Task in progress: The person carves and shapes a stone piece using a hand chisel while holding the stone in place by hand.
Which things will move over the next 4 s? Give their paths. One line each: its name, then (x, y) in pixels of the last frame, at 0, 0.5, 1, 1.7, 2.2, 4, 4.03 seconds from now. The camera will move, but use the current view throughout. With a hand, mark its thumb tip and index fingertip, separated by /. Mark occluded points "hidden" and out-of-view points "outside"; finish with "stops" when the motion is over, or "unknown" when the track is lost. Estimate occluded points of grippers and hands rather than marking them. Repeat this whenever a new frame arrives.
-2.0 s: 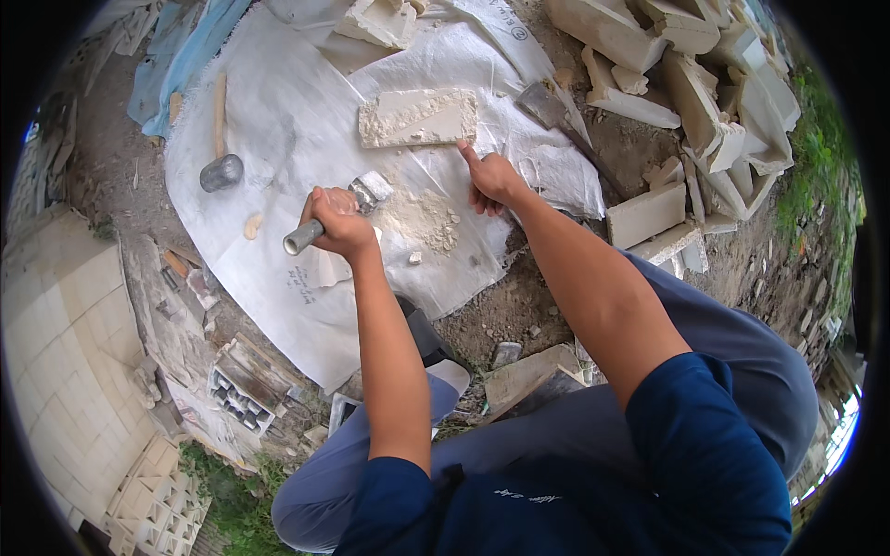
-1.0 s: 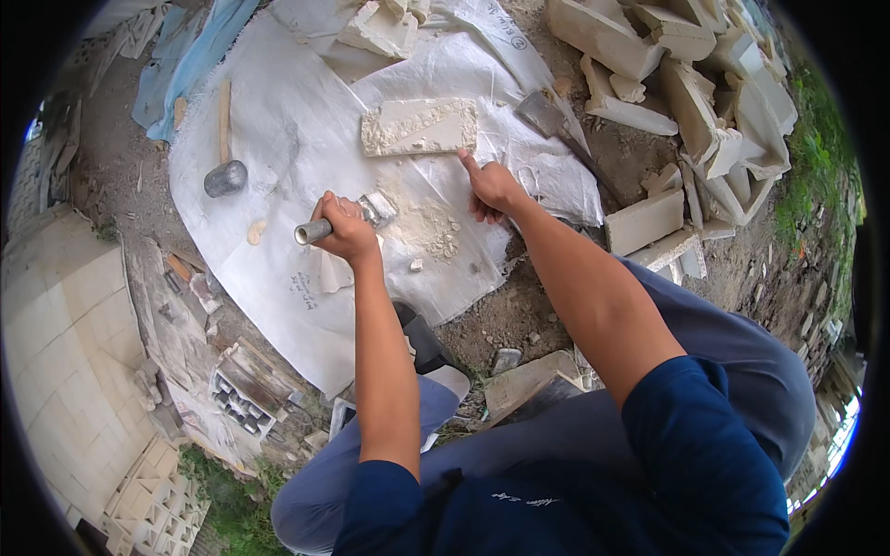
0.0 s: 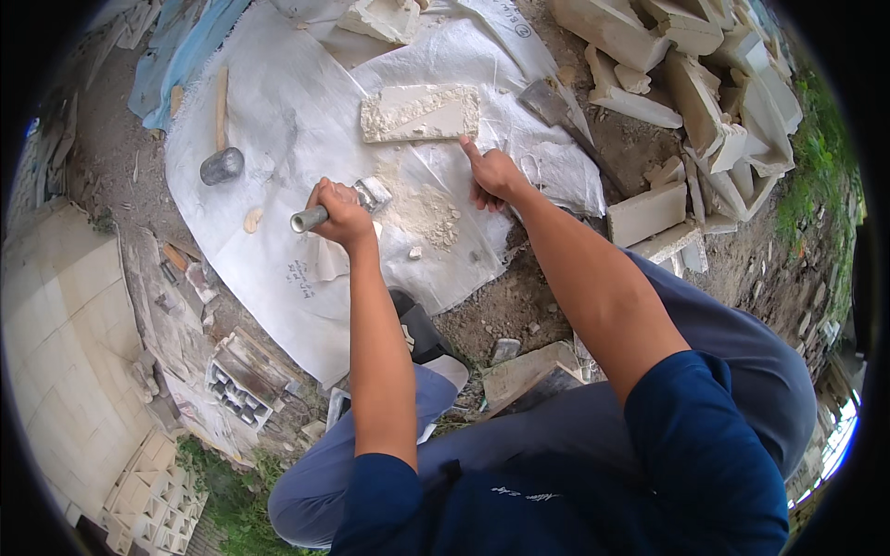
metal hammer with pipe handle: (350, 204) (343, 201) (344, 201) (382, 183) (378, 172) (413, 254) (423, 252)
left hand: (317, 184)/(332, 212) (322, 178)/(336, 204) (324, 174)/(336, 193) (384, 151)/(388, 180) (400, 167)/(375, 161) (323, 257)/(313, 238) (321, 254)/(311, 236)
right hand: (466, 139)/(481, 199) (464, 138)/(479, 198) (463, 137)/(477, 197) (469, 139)/(483, 198) (416, 135)/(415, 147) (397, 186)/(439, 228) (402, 184)/(442, 223)

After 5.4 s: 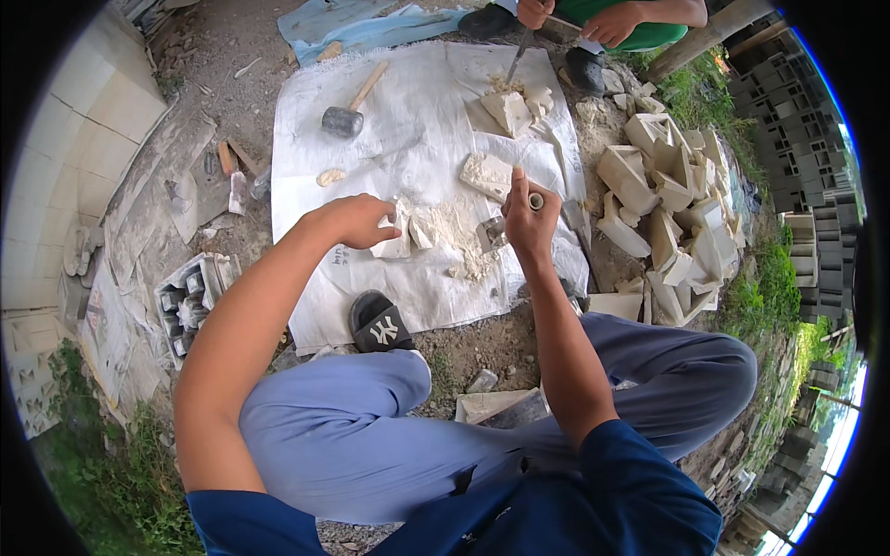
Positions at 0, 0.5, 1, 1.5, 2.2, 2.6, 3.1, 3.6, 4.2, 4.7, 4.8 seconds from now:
metal hammer with pipe handle: (512, 220) (508, 223) (508, 215) (506, 232) (500, 254) (501, 244) (489, 237) (494, 239) (504, 225) (499, 240) (502, 240)
left hand: (395, 234)/(386, 221) (396, 257)/(388, 243) (398, 251)/(390, 238) (397, 252)/(389, 240) (391, 248)/(382, 237) (404, 262)/(397, 251) (373, 202)/(363, 185) (432, 256)/(416, 226) (442, 245)/(427, 234) (445, 243)/(429, 236) (431, 254)/(415, 248)
right hand: (517, 171)/(509, 212) (511, 178)/(506, 217) (505, 172)/(503, 211) (505, 190)/(502, 228) (501, 212)/(500, 244) (508, 206)/(501, 239) (485, 203)/(485, 226) (482, 206)/(486, 233) (513, 185)/(516, 222) (495, 201)/(501, 235) (503, 200)/(509, 238)

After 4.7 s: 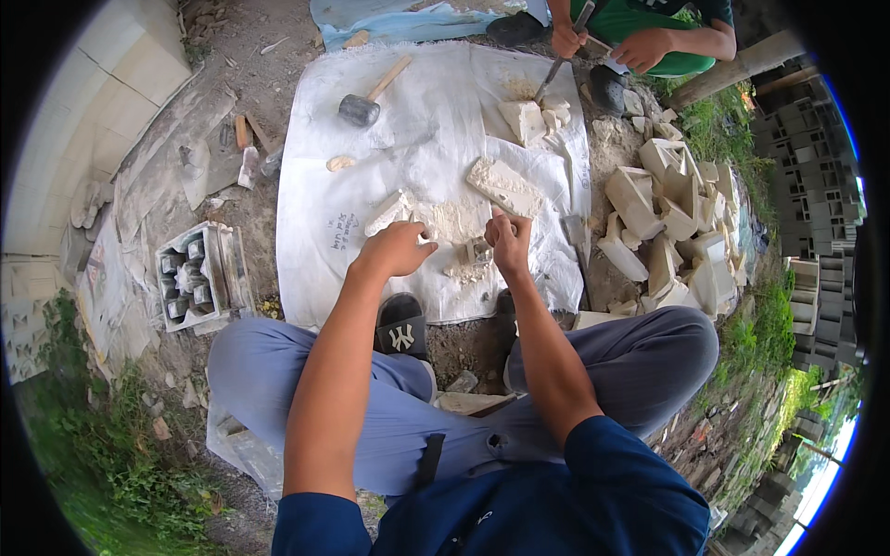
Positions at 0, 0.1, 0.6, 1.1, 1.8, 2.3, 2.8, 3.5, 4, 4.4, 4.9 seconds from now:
metal hammer with pipe handle: (491, 245) (492, 244) (492, 254) (491, 256) (490, 269) (494, 267) (486, 262) (491, 250) (495, 249) (506, 254) (504, 247)
left hand: (436, 241)/(423, 232) (421, 250)/(408, 242) (418, 262)/(406, 255) stops
right hand: (491, 206)/(493, 239) (498, 205)/(500, 243) (500, 209)/(502, 247) (494, 218)/(496, 252) (498, 234)/(496, 264) (496, 230)/(494, 261) (490, 226)/(489, 258) (487, 212)/(490, 244) (511, 212)/(509, 244) (512, 215)/(511, 244) (522, 205)/(521, 240)

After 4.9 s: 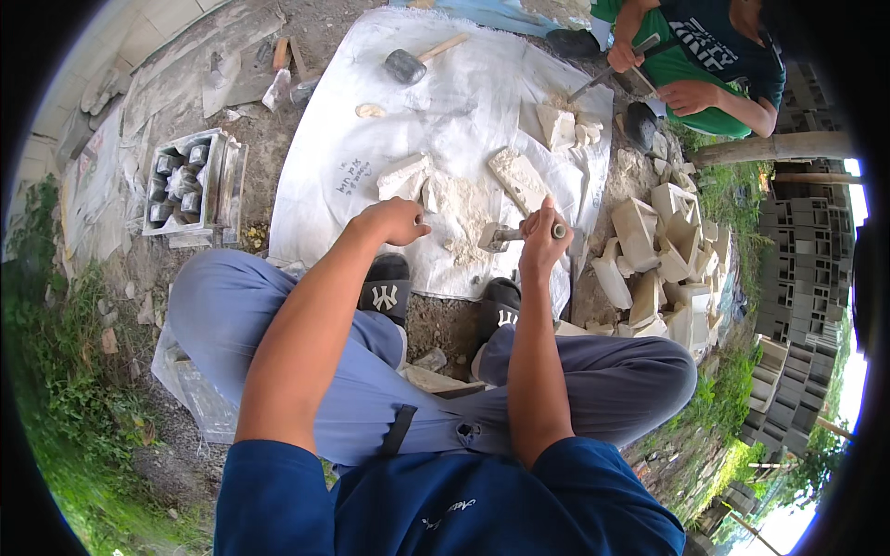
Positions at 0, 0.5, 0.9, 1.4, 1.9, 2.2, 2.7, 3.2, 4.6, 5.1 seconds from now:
metal hammer with pipe handle: (517, 235) (517, 233) (505, 238) (501, 236) (503, 238) (489, 248) (481, 236) hidden (512, 227) (519, 216)
left hand: (430, 231)/(417, 222) (431, 233)/(417, 225) (434, 229)/(420, 221) (431, 230)/(419, 223) (423, 238)/(412, 229) (456, 252)/(454, 228) (506, 244)/(499, 243) (499, 243)/(502, 221) (396, 200)/(394, 169) (387, 194)/(380, 167)
right hand: (546, 200)/(535, 233) (544, 201)/(531, 232) (537, 202)/(530, 237) (552, 206)/(532, 239) (529, 201)/(514, 241) (508, 206)/(490, 237) (511, 191)/(510, 210) (480, 216)/(478, 213) (529, 182)/(523, 223) (539, 170)/(534, 208)

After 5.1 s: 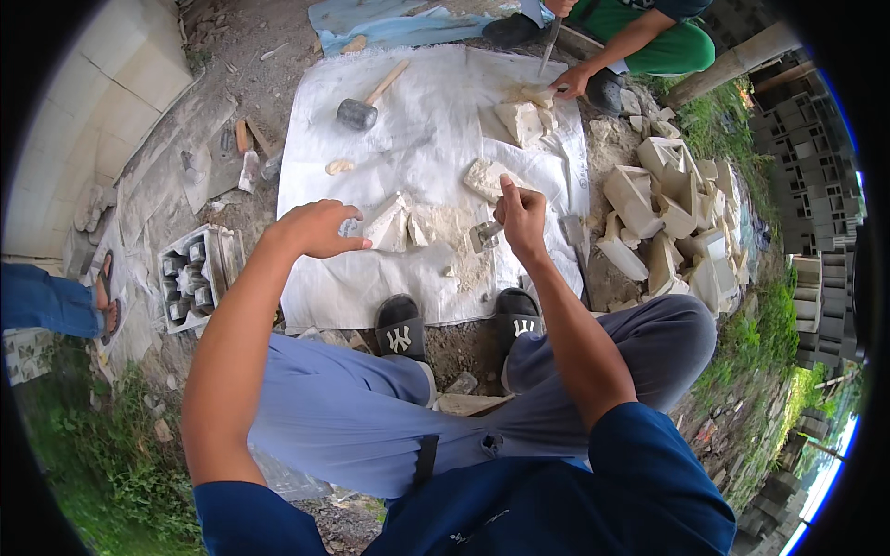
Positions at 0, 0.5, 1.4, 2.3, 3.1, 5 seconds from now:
metal hammer with pipe handle: (499, 228) (492, 218) (484, 224) (478, 221) (485, 227) (494, 234)
left hand: (366, 245)/(356, 219) (368, 241)/(360, 217) (423, 215)/(420, 195) (407, 229)/(402, 211) (402, 234)/(397, 215) (407, 242)/(402, 223)
right hand: (505, 176)/(512, 215) (497, 172)/(502, 211) (480, 211)/(485, 221) (475, 180)/(483, 215) (487, 196)/(490, 225) (499, 197)/(501, 228)

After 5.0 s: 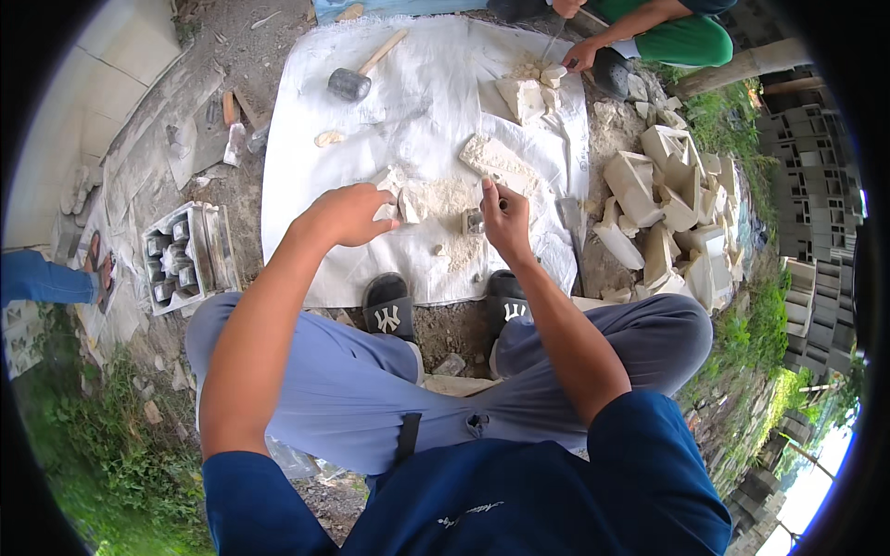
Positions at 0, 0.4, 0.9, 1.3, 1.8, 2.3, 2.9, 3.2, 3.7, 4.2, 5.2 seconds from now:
metal hammer with pipe handle: (485, 215) (492, 222) (493, 227) (489, 235) (490, 238) (483, 248) (482, 237) (479, 244) (468, 253) stops
right hand: (492, 177)/(492, 209) (495, 186)/(493, 215) (497, 189)/(497, 219) (494, 198)/(493, 228) (498, 203)/(496, 234) (484, 212)/(486, 244) (488, 194)/(488, 231) (484, 209)/(484, 241) (465, 221)/(472, 248) (473, 214)/(473, 246) (471, 215)/(471, 255)

